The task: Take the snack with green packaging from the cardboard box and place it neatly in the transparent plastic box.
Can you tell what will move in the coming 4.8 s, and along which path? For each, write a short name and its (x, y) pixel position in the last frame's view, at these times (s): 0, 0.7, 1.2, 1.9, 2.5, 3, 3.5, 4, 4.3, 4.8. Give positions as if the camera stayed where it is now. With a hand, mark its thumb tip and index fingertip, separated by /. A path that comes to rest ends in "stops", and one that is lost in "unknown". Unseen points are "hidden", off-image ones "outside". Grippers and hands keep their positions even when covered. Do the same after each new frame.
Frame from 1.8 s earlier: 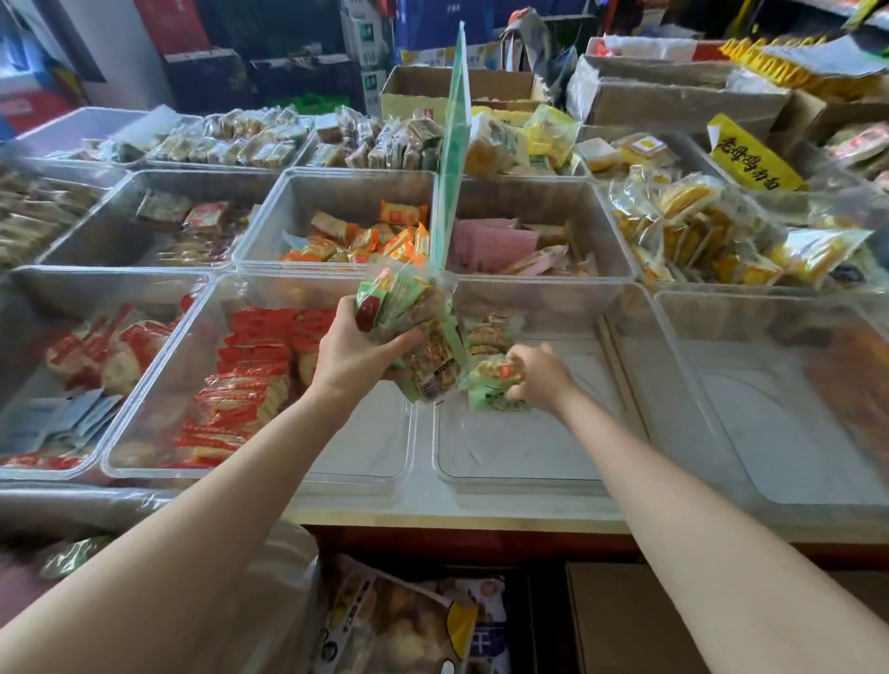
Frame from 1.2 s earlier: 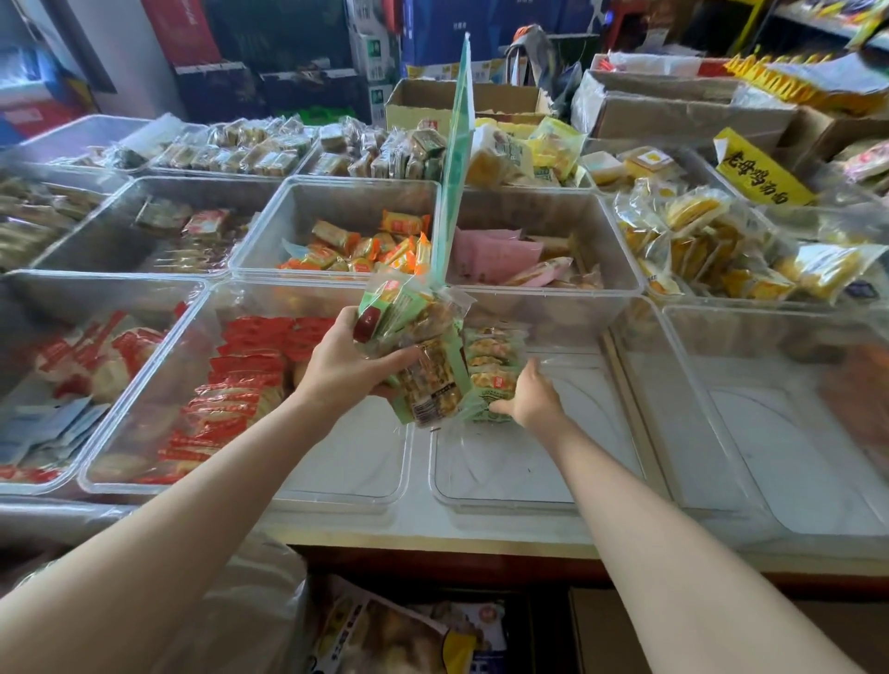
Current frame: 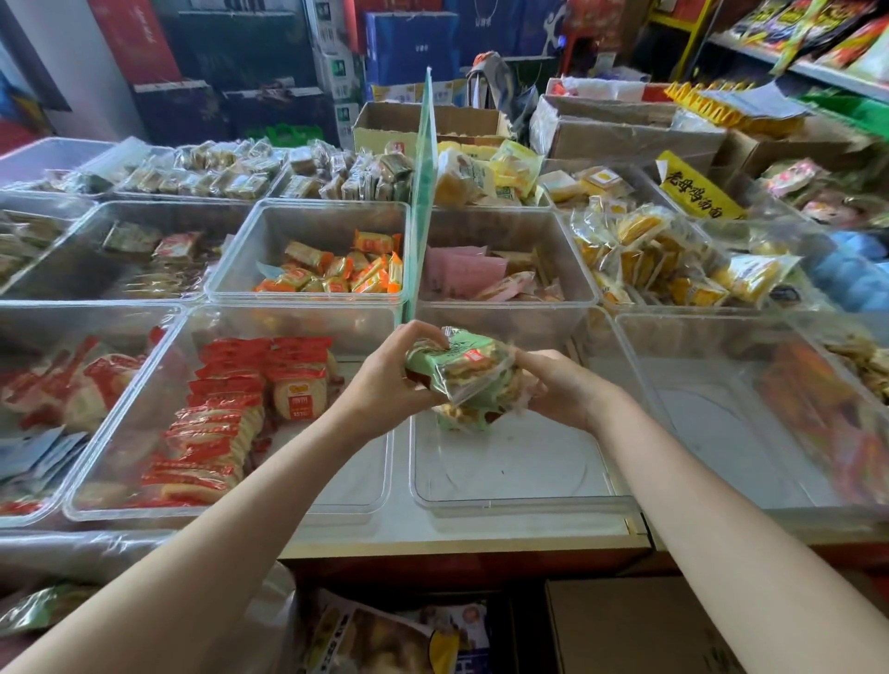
bunch of green snack packets: (465, 370) (499, 356) (509, 370) (508, 370) (514, 357) (494, 423) (472, 438) (459, 451) stops
left hand: (454, 391)/(448, 346) (448, 361)/(427, 299) (458, 316)/(492, 351) (479, 357)/(473, 339) (449, 364)/(461, 336) (451, 401)/(495, 373) (463, 445)/(442, 414) (457, 445)/(455, 384) (418, 419)/(432, 389) outside/(18, 600)
right hand: (493, 352)/(479, 373) (570, 345)/(574, 345) (555, 331)/(535, 344) (542, 353)/(531, 347) (578, 326)/(554, 334) (501, 443)/(503, 367) (458, 465)/(495, 395) (453, 472)/(500, 411) (474, 441)/(502, 398) (43, 611)/(72, 592)

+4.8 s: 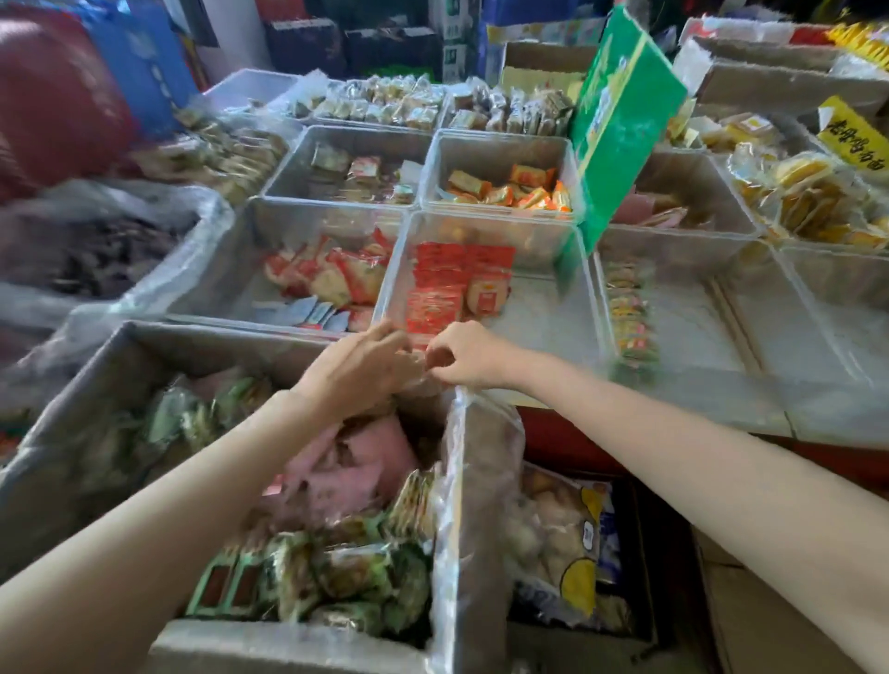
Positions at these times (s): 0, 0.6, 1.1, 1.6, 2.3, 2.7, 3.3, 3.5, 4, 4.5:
stack of green snack packets: hidden hidden (307, 392) (295, 409) (308, 346) (498, 302) (649, 274) (655, 275) (703, 267) (712, 266)
green snack packet: hidden hidden (336, 537) (379, 579) (335, 431) (529, 292) (767, 250) (779, 243) (798, 247) (784, 270)
left hand: (396, 366)/(397, 369) (317, 473)/(337, 454) (297, 416)/(297, 386) (292, 431)/(286, 401) (310, 372)/(290, 348) (463, 292)/(472, 317) (647, 280)/(643, 277) (659, 278)/(646, 276) (687, 278)/(647, 277) (667, 268)/(663, 256)
right hand: (429, 370)/(428, 369) (416, 510)/(386, 477) (346, 468)/(376, 412) (335, 584)/(370, 522) (360, 451)/(348, 354) (545, 320)/(538, 303) (743, 276)/(747, 265) (771, 271)/(762, 255) (809, 258)/(744, 248) (798, 277)/(725, 263)

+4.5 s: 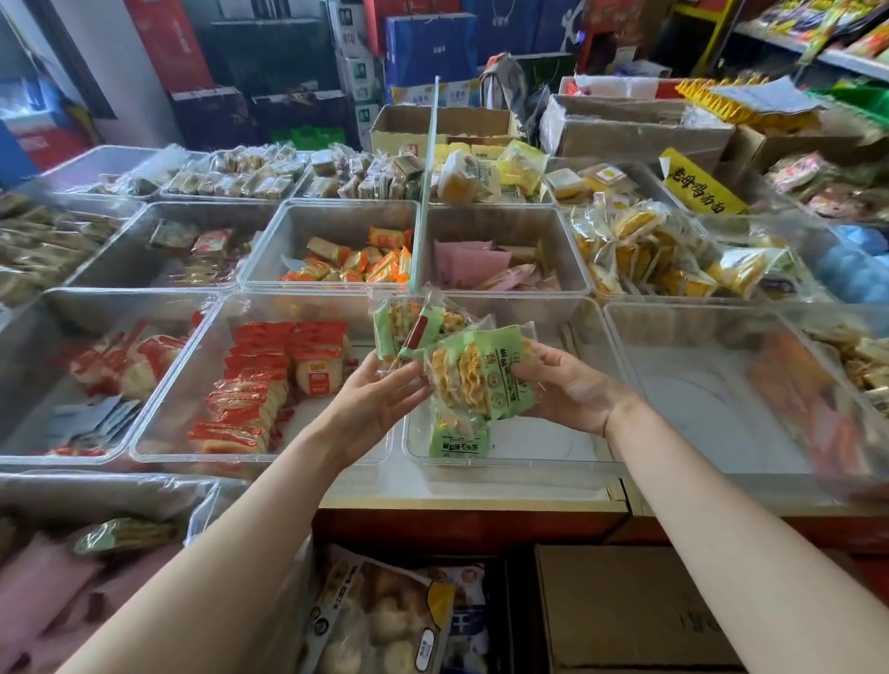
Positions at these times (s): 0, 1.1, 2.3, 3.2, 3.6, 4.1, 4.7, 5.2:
stack of green snack packets: (458, 359) (480, 332) (480, 318) (481, 324) (452, 353) (516, 390) (484, 419) (466, 431)
left hand: (416, 363)/(418, 347) (422, 343)/(441, 354) (461, 361)/(466, 345) (423, 362)/(438, 344) (412, 387)/(441, 352) (451, 422)/(454, 394) (449, 403)/(450, 367) (447, 351)/(460, 350)
right hand: (514, 377)/(483, 350) (540, 308)/(496, 303) (511, 299)/(476, 311) (511, 307)/(498, 296) (457, 353)/(444, 329) (542, 386)/(510, 375) (500, 416)/(471, 384) (472, 417)/(466, 396)

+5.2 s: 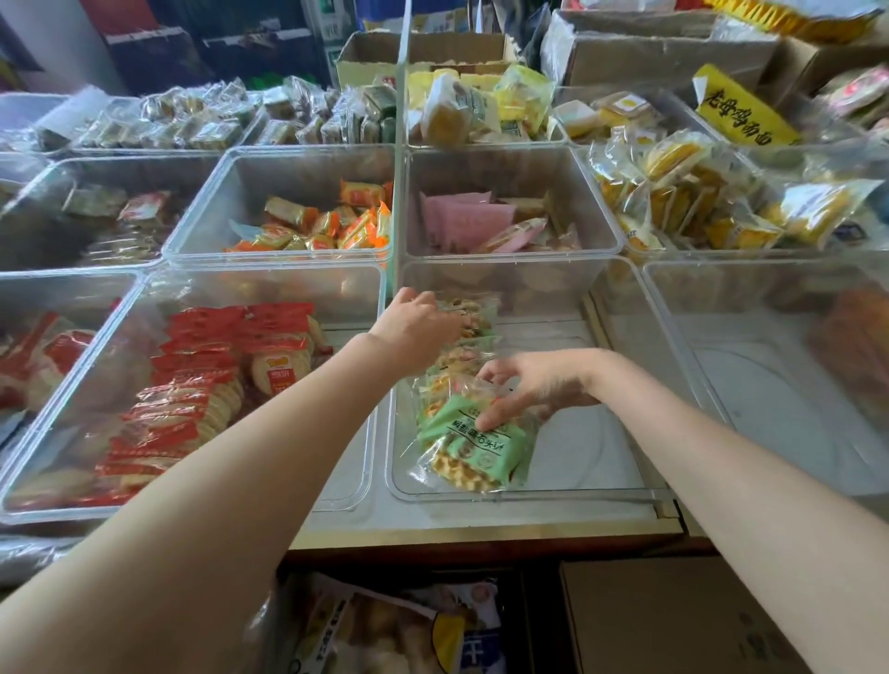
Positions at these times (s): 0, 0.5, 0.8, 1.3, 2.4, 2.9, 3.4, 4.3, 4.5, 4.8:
stack of green snack packets: (472, 441) (459, 444) (461, 436) (452, 450) (466, 453) (464, 467) stops
green snack packet: hidden hidden hidden hidden (513, 374) (531, 279) (545, 338) (537, 322) (518, 311) (513, 320)
left hand: (441, 336)/(459, 333) (457, 450)/(477, 377) (460, 457)/(477, 365) (446, 473)/(459, 405) (467, 473)/(485, 435) (440, 347)/(443, 345) (471, 353)/(479, 322) (525, 348)/(499, 337) (513, 341)/(503, 332) (473, 347)/(488, 335)
right hand: (480, 429)/(470, 396) (452, 423)/(455, 388) (463, 470)/(465, 398) (449, 473)/(452, 408) (514, 371)/(498, 381) (526, 287)/(532, 284) (559, 330)/(551, 320) (539, 319)/(563, 300) (528, 311)/(550, 286) (515, 334)/(563, 299)

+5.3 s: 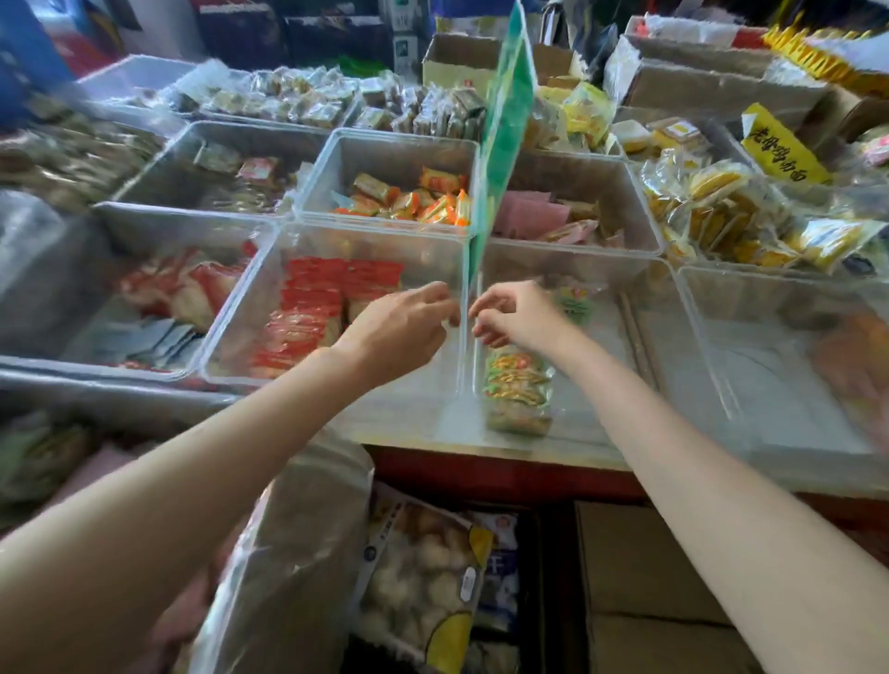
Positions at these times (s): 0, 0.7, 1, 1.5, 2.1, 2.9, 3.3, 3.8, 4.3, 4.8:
handful of green snack packets: hidden outside (39, 664) (36, 520) outside (278, 309) (551, 311) (573, 311) (545, 276) (530, 287)
small stack of green snack packets: hidden hidden outside outside outside (381, 347) (658, 347) (673, 293) (658, 250) (582, 317)
left hand: (439, 323)/(451, 328) outside/(90, 630) (2, 641)/(82, 596) outside outside (293, 303)/(271, 282) (572, 324)/(540, 290) (585, 289)/(566, 275) (548, 252)/(533, 268) (536, 266)/(506, 256)
right hand: (485, 316)/(474, 321) outside/(99, 648) outside/(116, 666) (118, 456)/(86, 477) outside/(22, 603) (435, 333)/(419, 298) (645, 315)/(601, 333) (673, 282)/(635, 272) (631, 259)/(627, 253) (587, 318)/(601, 289)

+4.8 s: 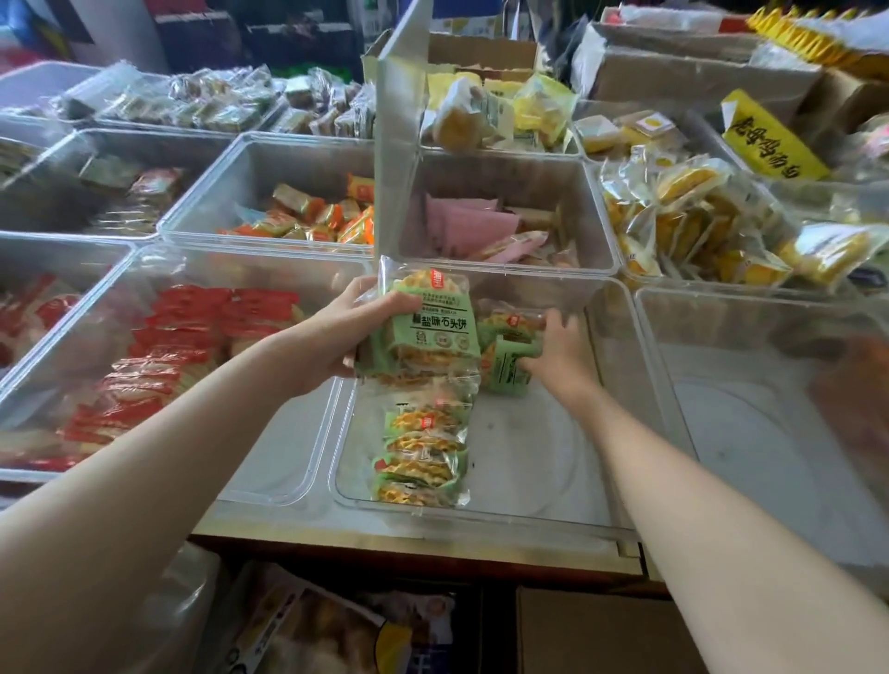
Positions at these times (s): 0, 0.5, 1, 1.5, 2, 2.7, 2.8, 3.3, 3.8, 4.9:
handful of green snack packets: (421, 328) (444, 323) (452, 326) (485, 317) (464, 290) (471, 292) (474, 310) (490, 286) (492, 322) (505, 308)
small stack of green snack packets: (510, 359) (533, 330) (518, 345) (520, 353) (523, 369) (523, 369) (523, 369) (523, 369) (523, 369) hidden
left hand: (424, 301)/(399, 285) (444, 307)/(424, 281) (453, 306)/(430, 279) (486, 284)/(466, 286) (473, 297)/(440, 263) (468, 301)/(445, 247) (461, 312)/(450, 257) (493, 310)/(483, 247) (411, 236)/(463, 279) (497, 320)/(449, 264)
right hand: (524, 356)/(542, 318) (523, 358)/(533, 348) (519, 376)/(540, 368) (507, 307)/(499, 309) (578, 290)/(566, 303) (623, 306)/(575, 305) (645, 300)/(597, 296) (575, 335)/(533, 314) (558, 340)/(525, 305) (555, 309)/(523, 323)

